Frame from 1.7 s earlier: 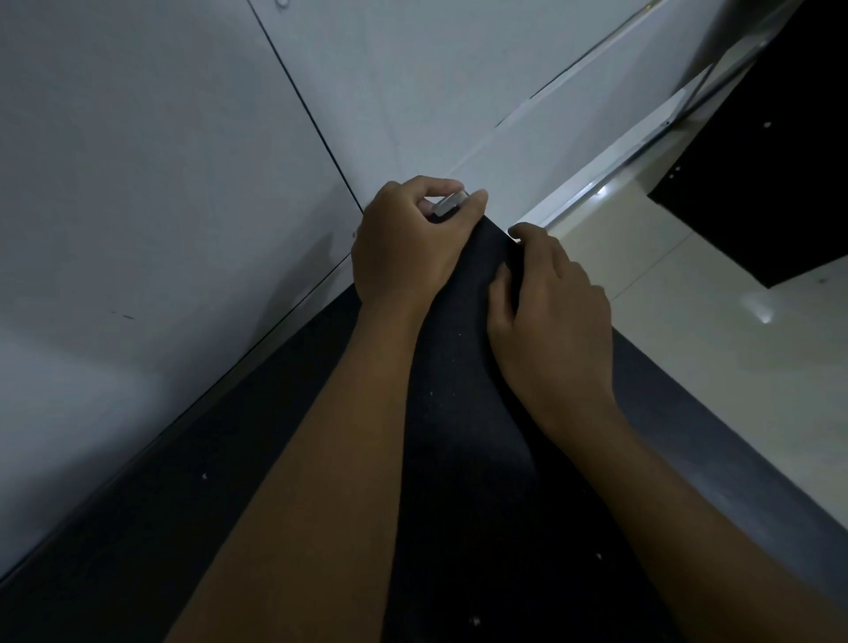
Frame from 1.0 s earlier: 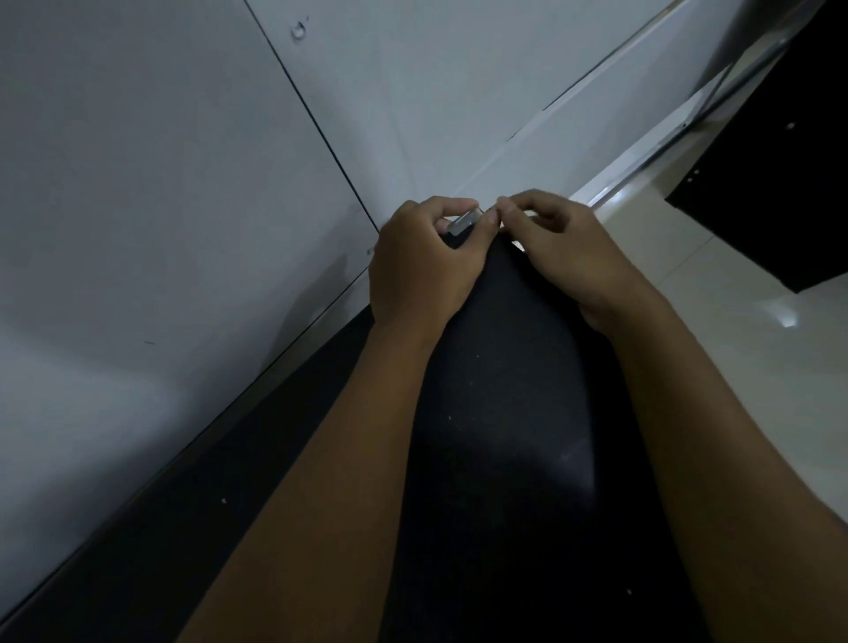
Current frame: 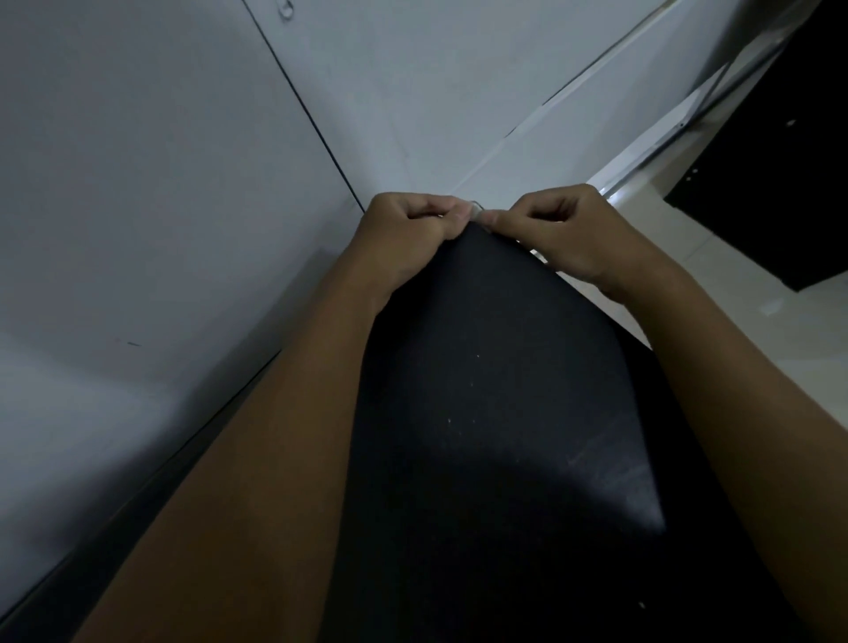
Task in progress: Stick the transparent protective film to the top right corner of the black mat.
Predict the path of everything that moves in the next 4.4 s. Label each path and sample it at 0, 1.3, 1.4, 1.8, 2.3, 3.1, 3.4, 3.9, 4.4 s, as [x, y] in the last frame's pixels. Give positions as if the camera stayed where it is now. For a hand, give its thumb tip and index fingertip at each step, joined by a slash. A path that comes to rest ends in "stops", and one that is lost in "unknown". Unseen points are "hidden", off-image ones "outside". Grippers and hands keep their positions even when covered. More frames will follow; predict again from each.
left hand: [472, 208]/[469, 211] [390, 230]/[403, 247] [364, 220]/[383, 228] [405, 233]/[424, 175] [447, 245]/[451, 218] [485, 245]/[474, 200] [462, 266]/[453, 222] [448, 291]/[434, 237] [416, 440]/[419, 375]
right hand: [480, 208]/[493, 243] [506, 239]/[510, 259] [505, 244]/[532, 244] [468, 262]/[487, 162] [472, 258]/[480, 220] [493, 250]/[480, 211] [498, 255]/[489, 231] [513, 283]/[506, 245] [479, 430]/[473, 371]

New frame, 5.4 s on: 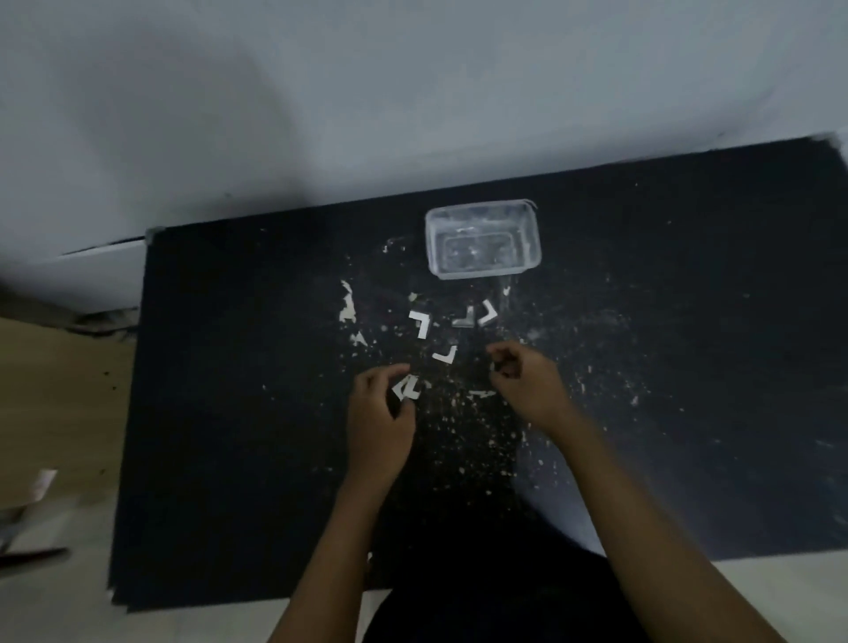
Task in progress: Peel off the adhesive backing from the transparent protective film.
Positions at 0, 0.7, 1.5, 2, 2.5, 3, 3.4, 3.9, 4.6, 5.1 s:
transparent corner protector: [421, 322] [411, 321] [391, 356] [253, 395] [23, 616] hidden hidden outside outside [47, 629]
white L-shaped adhesive backing: [421, 322] [409, 320] [391, 356] [247, 394] [22, 619] hidden hidden outside outside outside
left hand: [411, 397]/[411, 366] [409, 415]/[374, 363] [415, 372]/[385, 325] [296, 384]/[316, 351] [202, 477]/[227, 424] [122, 550]/[13, 443] [174, 507]/[173, 435] [170, 488]/[166, 471] [135, 493]/[155, 446] [211, 510]/[191, 453]
right hand: [496, 378]/[489, 355] [417, 328]/[430, 304] [396, 329]/[406, 321] [348, 322]/[327, 273] [267, 382]/[223, 349] [194, 502]/[172, 430] [240, 496]/[187, 358] [232, 507]/[211, 383] [235, 484]/[206, 381] [283, 446]/[242, 368]

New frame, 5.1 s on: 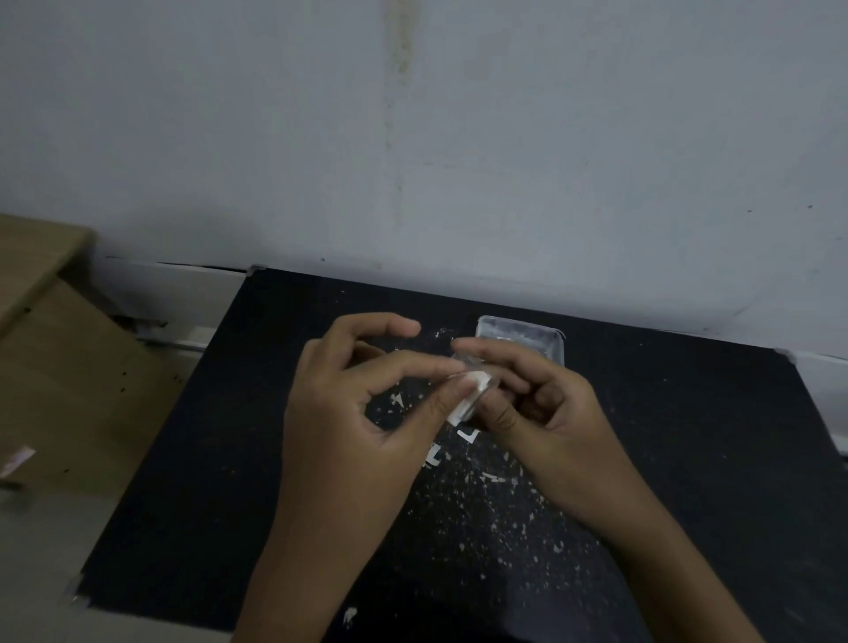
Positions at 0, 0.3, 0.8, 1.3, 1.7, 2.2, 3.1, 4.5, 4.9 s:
transparent corner protector: [477, 384] [480, 392] [476, 388] [471, 397] [482, 386] [478, 381] [476, 376] [487, 391] [512, 410]
white L-shaped adhesive backing: [470, 395] [471, 403] [471, 405] [459, 404] [484, 402] [486, 403] [472, 400] [434, 401] [411, 436]
left hand: [478, 392]/[471, 364] [469, 392]/[466, 377] [458, 396]/[458, 386] [469, 394]/[458, 378] [475, 387]/[472, 382] [463, 388]/[459, 386] [459, 394]/[453, 391] [425, 386]/[400, 366] [407, 427]/[403, 419]
right hand: [474, 393]/[456, 348] [474, 376]/[436, 358] [474, 374]/[421, 372] [474, 385]/[443, 363] [483, 364]/[428, 372] [482, 365]/[428, 369] [491, 369]/[438, 356] [498, 375]/[452, 370] [518, 395]/[493, 389]

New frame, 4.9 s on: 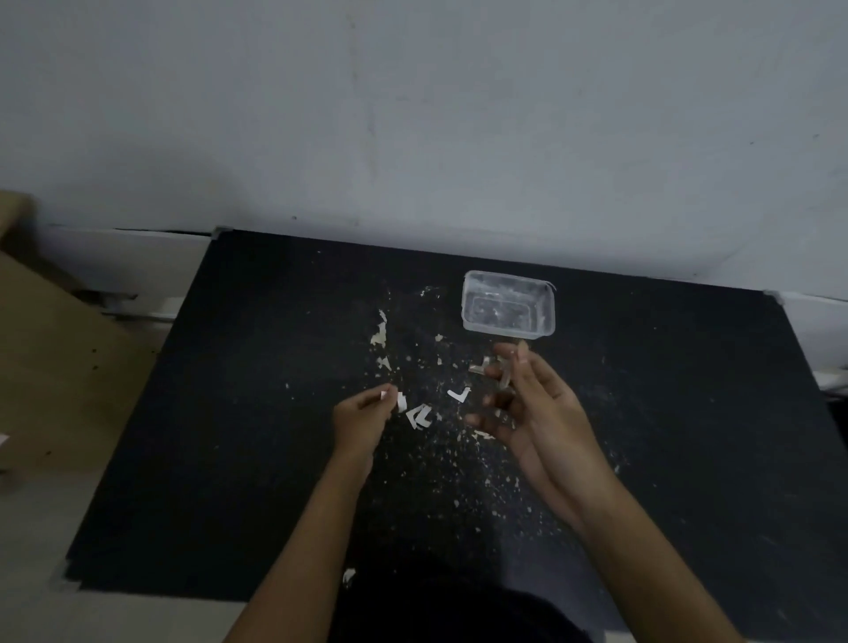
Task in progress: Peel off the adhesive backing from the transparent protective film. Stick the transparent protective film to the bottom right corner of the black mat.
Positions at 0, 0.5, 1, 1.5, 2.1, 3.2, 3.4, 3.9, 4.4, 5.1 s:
transparent corner protector: [506, 371] [514, 397] [491, 396] [561, 395] [837, 485] outside outside outside outside outside
left hand: [396, 391]/[391, 384] [400, 398]/[402, 393] [467, 406]/[470, 393] [545, 397]/[547, 387] [820, 470]/[834, 465] outside outside outside outside outside
right hand: [513, 355]/[484, 349] [526, 379]/[521, 384] [501, 383]/[508, 392] [582, 402]/[570, 398] [842, 502]/[845, 481] outside outside outside outside outside

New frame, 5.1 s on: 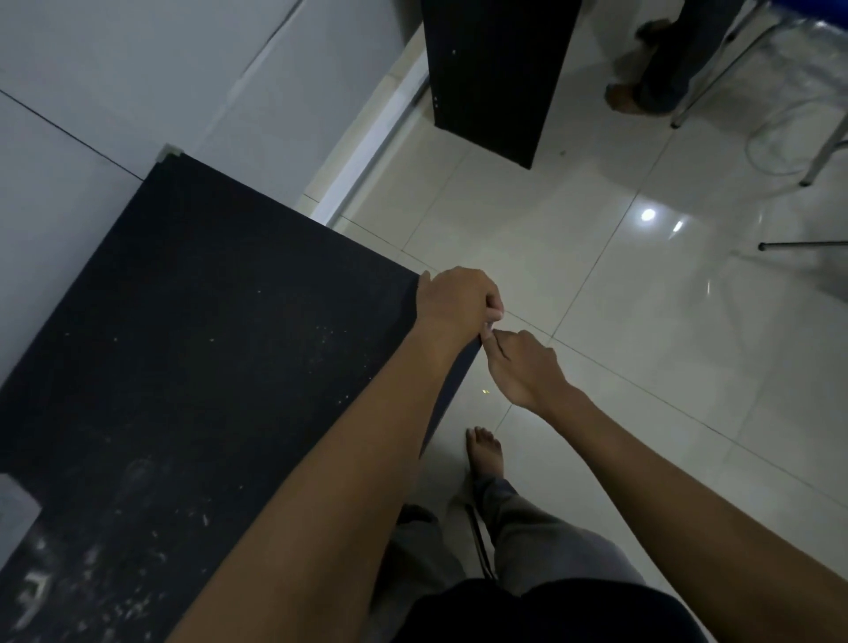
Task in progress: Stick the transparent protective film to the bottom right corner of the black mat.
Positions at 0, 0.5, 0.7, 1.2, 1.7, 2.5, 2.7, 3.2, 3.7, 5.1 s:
left hand: [495, 307]/[495, 316] [487, 305]/[485, 301] [486, 302]/[485, 301] [484, 304]/[482, 303] [488, 301]/[486, 303] [486, 299]/[488, 303] [482, 299]/[484, 300] [482, 295]/[482, 302] [500, 310]/[499, 307] [432, 313]/[432, 288]
right hand: [486, 326]/[499, 370] [484, 330]/[482, 363] [481, 337]/[481, 368] [490, 311]/[503, 344] [489, 319]/[496, 347] [479, 344]/[481, 378] [500, 306]/[495, 341] [491, 322]/[482, 341] [490, 323]/[481, 339] [453, 374]/[457, 409]

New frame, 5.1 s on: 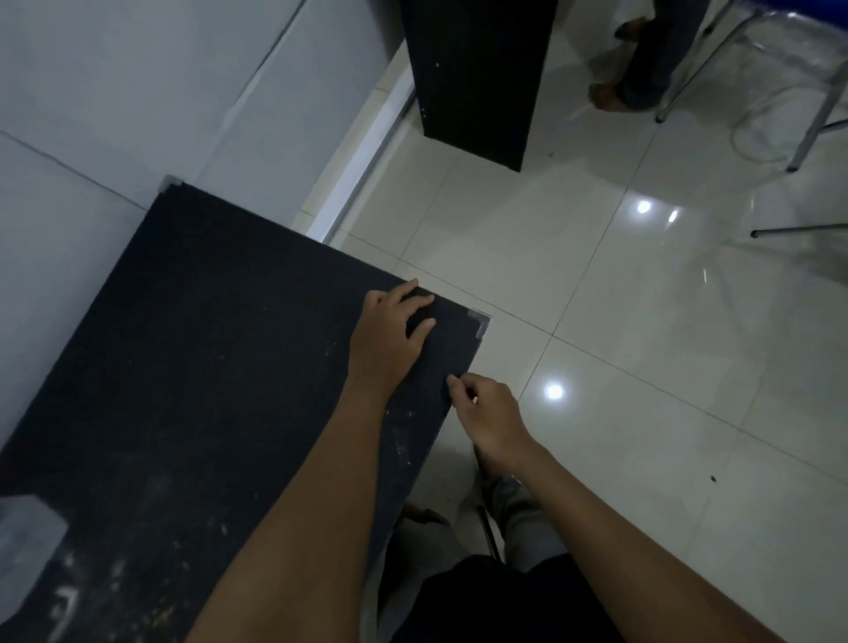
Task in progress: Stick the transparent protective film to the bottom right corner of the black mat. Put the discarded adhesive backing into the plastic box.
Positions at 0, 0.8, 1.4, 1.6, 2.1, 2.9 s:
transparent corner protector: hidden [60, 624] [60, 624] [60, 624] [61, 627] outside
corner protector with white backing: [65, 609] [65, 609] [65, 609] [65, 609] [64, 607] [13, 616]
left hand: [428, 321]/[427, 296] [178, 557]/[173, 533] outside outside outside outside
right hand: [451, 377]/[457, 410] [188, 513]/[194, 526] outside outside/[86, 635] [54, 630]/[37, 610] outside

